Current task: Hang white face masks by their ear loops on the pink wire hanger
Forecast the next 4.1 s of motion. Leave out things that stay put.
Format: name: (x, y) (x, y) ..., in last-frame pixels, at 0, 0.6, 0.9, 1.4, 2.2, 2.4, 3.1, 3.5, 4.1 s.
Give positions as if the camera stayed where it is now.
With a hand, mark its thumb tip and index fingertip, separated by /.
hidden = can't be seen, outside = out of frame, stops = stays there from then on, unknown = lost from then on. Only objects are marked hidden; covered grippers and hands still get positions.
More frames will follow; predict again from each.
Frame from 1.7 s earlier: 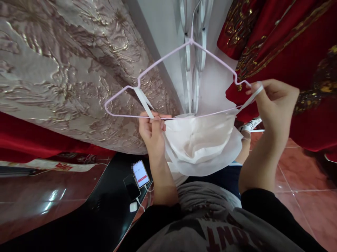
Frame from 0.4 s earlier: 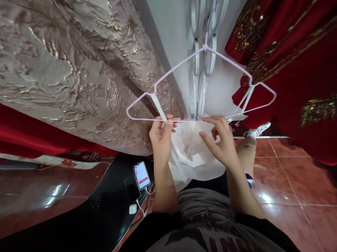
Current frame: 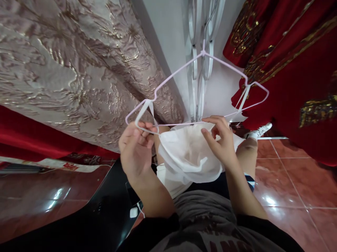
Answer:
pink wire hanger: (200, 92) (193, 92) (193, 91) (192, 91) (199, 89) (201, 89) (197, 86) stops
white mask-like garment with loop straps: (190, 150) (187, 149) (196, 148) (197, 149) (216, 145) (204, 148) (180, 145) (190, 145) (193, 147)
left hand: (139, 125)/(145, 126) (151, 118)/(157, 117) (161, 114)/(166, 122) (160, 112)/(164, 120) (167, 106)/(170, 113) (172, 108)/(175, 115) (137, 104)/(129, 97) (155, 90)/(157, 93) (154, 108)/(160, 114)
right hand: (203, 128)/(201, 121) (193, 132)/(191, 120) (216, 123)/(223, 107) (225, 106)/(228, 109) (287, 97)/(291, 90) (218, 114)/(215, 107) (203, 112)/(203, 99) (203, 116)/(204, 103) (214, 118)/(217, 106)

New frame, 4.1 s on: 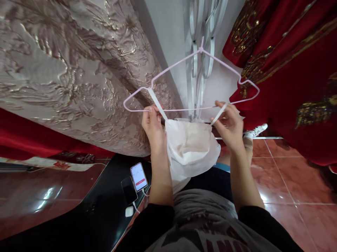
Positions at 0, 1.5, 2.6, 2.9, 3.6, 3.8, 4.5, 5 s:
pink wire hanger: (197, 85) (200, 88) (192, 89) (192, 90) (198, 88) (202, 87) (194, 90) (197, 89)
white mask-like garment with loop straps: (191, 146) (195, 150) (196, 147) (209, 146) (184, 149) (177, 149) (184, 150) (191, 149)
left hand: (151, 106)/(157, 112) (166, 126)/(165, 131) (160, 105)/(165, 116) (161, 108)/(167, 116) (138, 120)/(134, 114) (117, 116)/(105, 107) (144, 87)/(151, 96) (151, 110)/(154, 112)
right hand: (212, 117)/(216, 105) (206, 113)/(205, 115) (251, 94)/(256, 81) (275, 95)/(297, 98) (208, 113)/(207, 111) (214, 111)/(212, 109) (199, 125)/(202, 110) (202, 124)/(203, 108)

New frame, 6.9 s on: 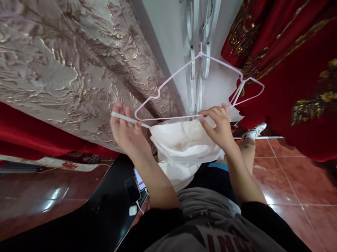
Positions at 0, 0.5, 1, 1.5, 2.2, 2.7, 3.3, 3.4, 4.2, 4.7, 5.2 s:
pink wire hanger: (200, 90) (197, 92) (193, 90) (192, 90) (199, 91) (198, 90) (196, 90) (197, 89) (199, 90) (200, 89) (202, 93)
white mask-like garment with loop straps: (184, 146) (198, 145) (195, 144) (199, 142) (205, 143) (199, 146) (182, 148) (182, 149) (195, 146) (207, 141) (199, 147)
left hand: (118, 117)/(117, 107) (151, 109)/(162, 125) (151, 110)/(161, 120) (153, 111)/(161, 120) (156, 108)/(162, 121) (162, 113)/(168, 121) (125, 114)/(115, 110) (132, 104)/(125, 99) (147, 113)/(156, 121) (145, 113)/(153, 122) (147, 111)/(155, 121)
right hand: (200, 119)/(197, 116) (232, 114)/(243, 99) (230, 104)/(230, 104) (243, 90)/(259, 70) (285, 107)/(292, 87) (209, 118)/(207, 111) (205, 120)/(203, 107) (203, 121)/(201, 109) (232, 110)/(240, 105) (259, 84)/(263, 81) (239, 93)/(248, 93)

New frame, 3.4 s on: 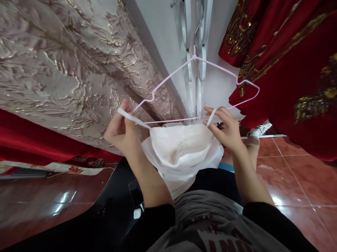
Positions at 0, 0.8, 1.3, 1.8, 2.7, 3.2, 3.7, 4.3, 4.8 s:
white mask-like garment with loop straps: (182, 151) (195, 148) (207, 143) (199, 149) (194, 149) (180, 150) (193, 149) (209, 147) (202, 150)
left hand: (130, 109)/(124, 104) (146, 117)/(155, 124) (144, 117)/(153, 126) (146, 115)/(154, 125) (158, 122)/(162, 132) (134, 116)/(126, 112) (144, 119)/(157, 124) (149, 114)/(159, 123) (155, 116)/(164, 123)
right hand: (203, 122)/(200, 110) (231, 110)/(239, 105) (258, 83)/(262, 80) (238, 93)/(247, 92) (196, 123)/(190, 121) (195, 125)/(187, 121) (230, 112)/(226, 106) (271, 100)/(283, 87) (220, 121)/(228, 102)

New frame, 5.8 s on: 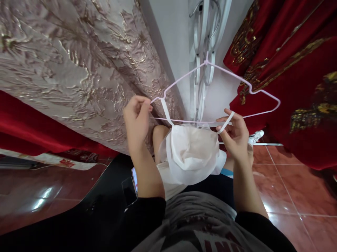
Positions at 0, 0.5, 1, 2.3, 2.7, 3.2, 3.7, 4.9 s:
pink wire hanger: (207, 97) (205, 96) (205, 97) (199, 95) (201, 94) (202, 96) (204, 97) (207, 96)
white mask-like garment with loop straps: (193, 153) (197, 149) (197, 150) (187, 149) (200, 148) (198, 147) (205, 145) (189, 154)
left hand: (147, 100)/(152, 105) (151, 109)/(156, 119) (151, 108)/(155, 118) (155, 116)/(156, 113) (164, 118)/(168, 123) (160, 118)/(165, 121) (159, 116)/(163, 121) (159, 97)/(163, 110)
right hand: (215, 127)/(223, 111) (244, 121)/(263, 110) (239, 99)/(247, 95) (200, 126)/(197, 119) (227, 119)/(232, 107) (248, 89)/(253, 82) (270, 109)/(284, 94) (216, 126)/(216, 117)

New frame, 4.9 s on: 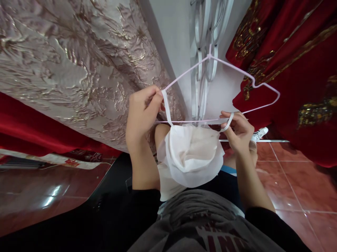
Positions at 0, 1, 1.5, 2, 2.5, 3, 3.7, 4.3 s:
pink wire hanger: (210, 92) (210, 93) (210, 91) (207, 90) (200, 91) (202, 93) (201, 92) (205, 92)
white mask-like garment with loop straps: (192, 153) (212, 146) (198, 148) (205, 151) (196, 146) (196, 147) (200, 149) (191, 151)
left hand: (160, 95)/(164, 108) (154, 119)/(161, 123) (156, 117)/(162, 122) (132, 115)/(156, 107) (153, 117)/(162, 119) (154, 115)/(163, 121) (156, 118)/(163, 118) (151, 95)/(154, 102)
right hand: (219, 124)/(219, 114) (270, 84)/(272, 78) (217, 123)/(213, 110) (210, 119)/(206, 118) (210, 124)/(206, 115) (242, 101)/(240, 94) (220, 119)/(220, 115) (218, 124)/(224, 115)

